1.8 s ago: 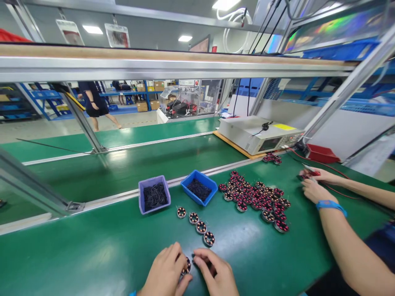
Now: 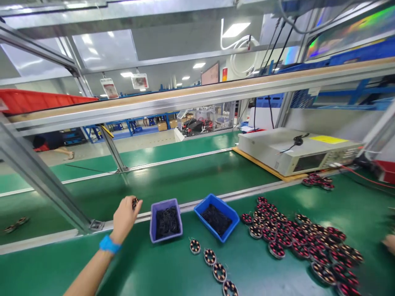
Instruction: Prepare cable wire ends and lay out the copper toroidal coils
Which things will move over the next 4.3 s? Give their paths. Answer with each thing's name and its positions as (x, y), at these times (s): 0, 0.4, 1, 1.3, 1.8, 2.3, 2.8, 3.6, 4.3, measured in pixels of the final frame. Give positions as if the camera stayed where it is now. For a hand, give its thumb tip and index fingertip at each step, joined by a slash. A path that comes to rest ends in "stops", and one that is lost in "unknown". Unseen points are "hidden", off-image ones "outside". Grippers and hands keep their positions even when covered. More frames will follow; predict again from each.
copper toroidal coil: (135, 203) (136, 197) (119, 204) stops
copper toroidal coil: (195, 246) (195, 246) (195, 253) (189, 294) outside outside stops
left hand: (140, 204)/(136, 204) (140, 195)/(135, 191) (192, 257)/(201, 248) outside/(190, 257) outside/(198, 289) outside stops

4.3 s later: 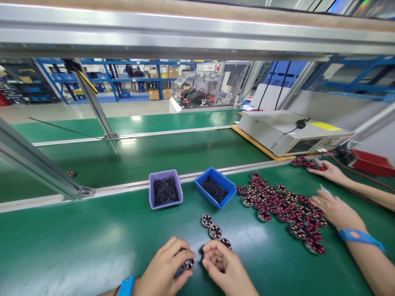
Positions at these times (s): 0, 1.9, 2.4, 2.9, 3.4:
copper toroidal coil: (188, 263) hidden (159, 253) stops
copper toroidal coil: (207, 220) hidden (189, 269) (192, 271) (192, 272)
left hand: (185, 266)/(195, 260) (197, 229)/(219, 221) (189, 273)/(195, 259) (193, 276)/(195, 264) (195, 277)/(194, 264)

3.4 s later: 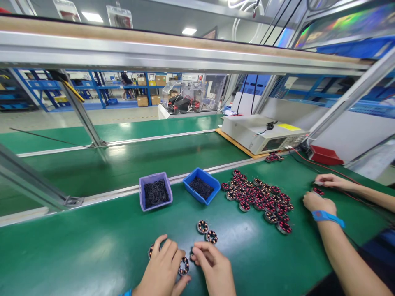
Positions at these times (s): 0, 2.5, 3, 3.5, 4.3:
copper toroidal coil: (152, 252) (158, 253) (132, 217) (114, 177) (95, 183)
copper toroidal coil: (212, 238) (212, 238) (212, 238) (212, 238) (182, 249)
left hand: (187, 270)/(185, 257) (170, 259)/(162, 227) (136, 211)/(134, 210) (119, 175)/(109, 171) (176, 252)/(190, 237)

